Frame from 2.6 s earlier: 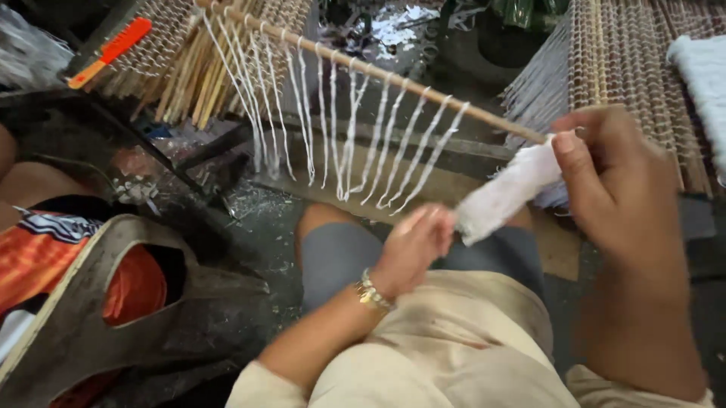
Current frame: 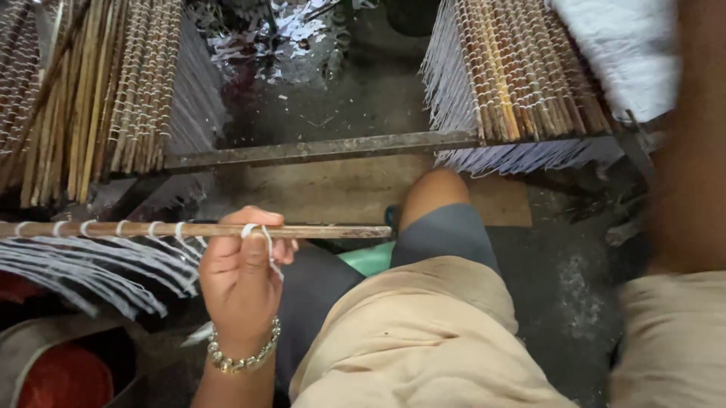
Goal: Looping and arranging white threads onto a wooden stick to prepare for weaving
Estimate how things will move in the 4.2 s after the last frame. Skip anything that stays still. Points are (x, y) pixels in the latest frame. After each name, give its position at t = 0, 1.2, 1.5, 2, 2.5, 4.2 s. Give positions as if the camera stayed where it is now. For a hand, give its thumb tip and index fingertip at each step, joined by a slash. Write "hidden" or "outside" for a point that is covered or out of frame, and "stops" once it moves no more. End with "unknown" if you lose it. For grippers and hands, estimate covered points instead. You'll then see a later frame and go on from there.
wooden stick with hanging white thread loops: (147, 229) (182, 176) (181, 163) (172, 172) (143, 145) hidden
left hand: (253, 234)/(273, 220) (381, 196)/(393, 192) (386, 198)/(389, 192) (348, 192)/(360, 180) (364, 191)/(377, 215) (348, 246)/(354, 249)
right hand: outside (415, 186)/(425, 176) (420, 186)/(429, 173) (415, 184)/(431, 178) (434, 184)/(412, 169) outside

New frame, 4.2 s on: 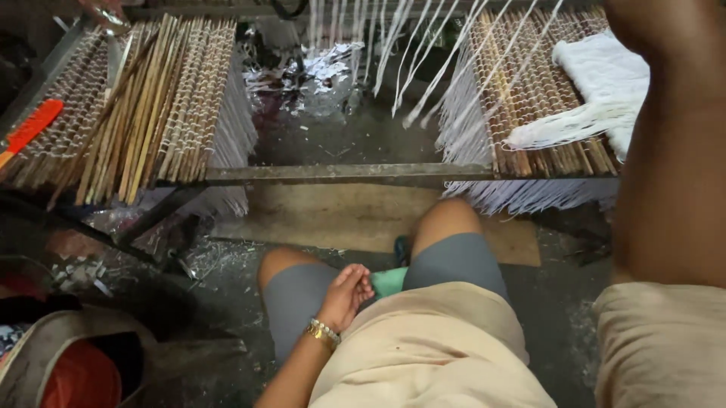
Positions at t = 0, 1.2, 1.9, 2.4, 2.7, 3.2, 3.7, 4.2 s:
left hand: (361, 269)/(366, 271) (358, 264)/(364, 266) (358, 263)/(362, 265) (151, 145)/(135, 136) (149, 165)/(114, 166) (166, 203)/(115, 162) (131, 178)/(99, 162) (110, 163)/(101, 162)
right hand: outside (482, 162)/(476, 146) (513, 148)/(508, 130) (472, 222)/(460, 212) (505, 184)/(496, 175) (521, 197)/(513, 183) (521, 201)/(512, 185) (528, 202)/(519, 188)

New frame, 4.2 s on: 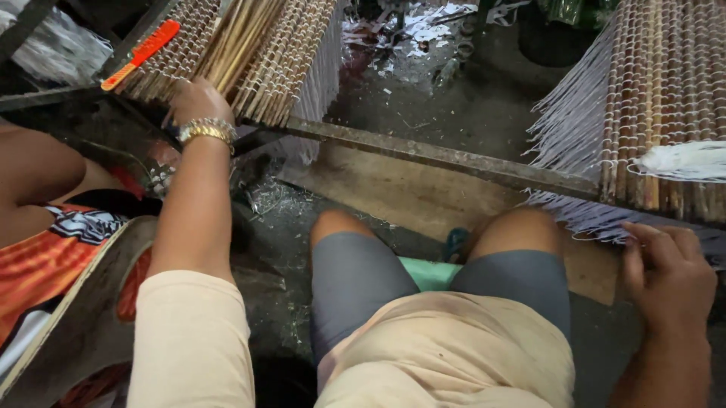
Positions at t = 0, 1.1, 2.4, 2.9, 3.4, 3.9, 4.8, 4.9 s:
bundle of white threads: (686, 161) (686, 161) hidden (430, 259) (450, 204) (453, 209) (455, 216) (456, 216)
bunch of bare wooden sticks: (236, 45) outside outside outside outside stops
reddish-brown wooden stick: hidden hidden hidden hidden outside (652, 299) (645, 304) (647, 305)
left hand: (208, 95)/(202, 92) (587, 280)/(599, 266) unknown
right hand: (635, 242)/(630, 224) (699, 216)/outside outside outside outside (662, 303)/(636, 294) (633, 294)/(612, 288) (626, 294)/(608, 286)

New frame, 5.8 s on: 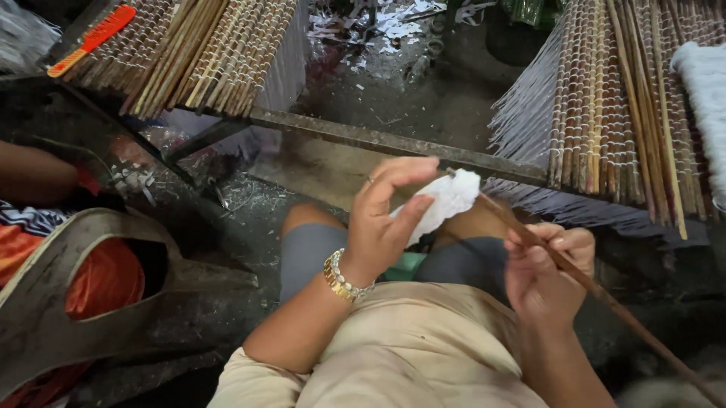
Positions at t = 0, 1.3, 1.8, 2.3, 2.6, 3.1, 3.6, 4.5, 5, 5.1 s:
bundle of white threads: (442, 202) (328, 164) (423, 204) (478, 255) (511, 252) (430, 194) (461, 240) (446, 220) stops
reddish-brown wooden stick: (579, 275) (442, 180) (387, 174) (403, 214) (386, 157) (389, 172) (482, 199) (376, 155) (372, 153) (373, 148)
left hand: (428, 195)/(431, 172) (278, 137)/(309, 126) (420, 196)/(426, 176) (427, 208)/(411, 195) (373, 211)/(362, 199) (353, 201)/(354, 192) (358, 162)/(384, 163) (432, 202)/(441, 202) (434, 207)/(444, 201) (436, 213)/(444, 208)
right hand: (536, 254)/(554, 250) (709, 240)/(682, 254) (520, 205)/(513, 198) (650, 287)/(648, 268) (679, 266)/(664, 237) (556, 220)/(563, 210) (477, 207)/(484, 188) (494, 185)/(468, 173) (464, 186)/(465, 190) (465, 186)/(468, 188)

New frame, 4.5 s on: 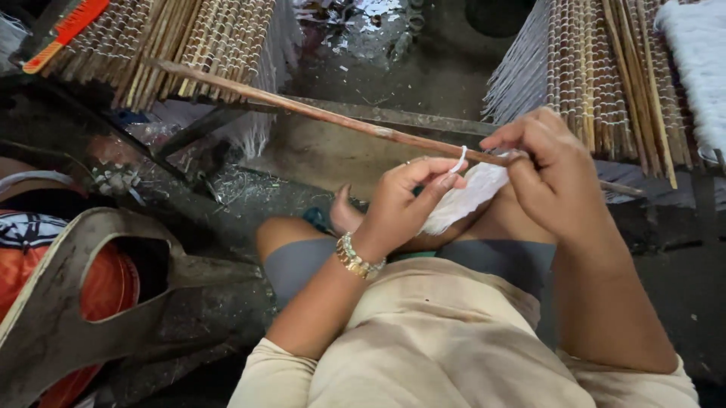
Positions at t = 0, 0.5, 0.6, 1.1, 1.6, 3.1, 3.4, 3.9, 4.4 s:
bundle of white threads: (467, 195) (462, 204) (466, 200) (460, 211) (458, 214) (465, 204) (481, 188) (466, 200) (467, 211)
reddish-brown wooden stick: (391, 135) (388, 133) (388, 127) (391, 136) (394, 138) (403, 160) (402, 146) (379, 145) (373, 122)
left hand: (453, 178)/(460, 178) (452, 183)/(461, 177) (455, 189)/(462, 183) (417, 163)/(420, 167) (394, 153)/(405, 150) (456, 180)/(461, 179) (480, 185)/(484, 175) (467, 179)/(468, 176) (464, 186)/(469, 180)
right hand: (515, 155)/(488, 146) (485, 159)/(484, 163) (486, 159)/(487, 161) (469, 173)/(481, 165) (475, 172)/(481, 168) (488, 167)/(476, 164) (510, 158)/(489, 154) (495, 174)/(483, 160) (486, 172)/(497, 172)

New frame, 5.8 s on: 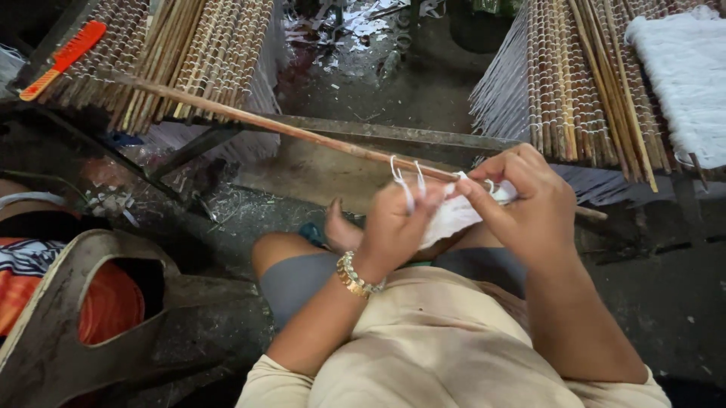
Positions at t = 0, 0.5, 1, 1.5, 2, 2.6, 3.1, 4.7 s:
bundle of white threads: (459, 212) (473, 212) (469, 209) (467, 215) (481, 199) (456, 202) (511, 203) hidden
reddish-brown wooden stick: (357, 151) (353, 151) (355, 149) (369, 153) (410, 136) (400, 137) (451, 133) hidden
left hand: (441, 191)/(450, 191) (466, 199)/(467, 197) (465, 205)/(463, 194) (456, 184)/(456, 174) (371, 146)/(382, 146) (331, 125)/(343, 140) (309, 125)/(321, 135) (282, 141)/(301, 166)
right hand: (462, 184)/(479, 185) (463, 188)/(483, 185) (493, 171)/(474, 181) (476, 176)/(482, 171) (502, 162)/(504, 154) (485, 166)/(489, 152) (543, 155)/(551, 150) unknown

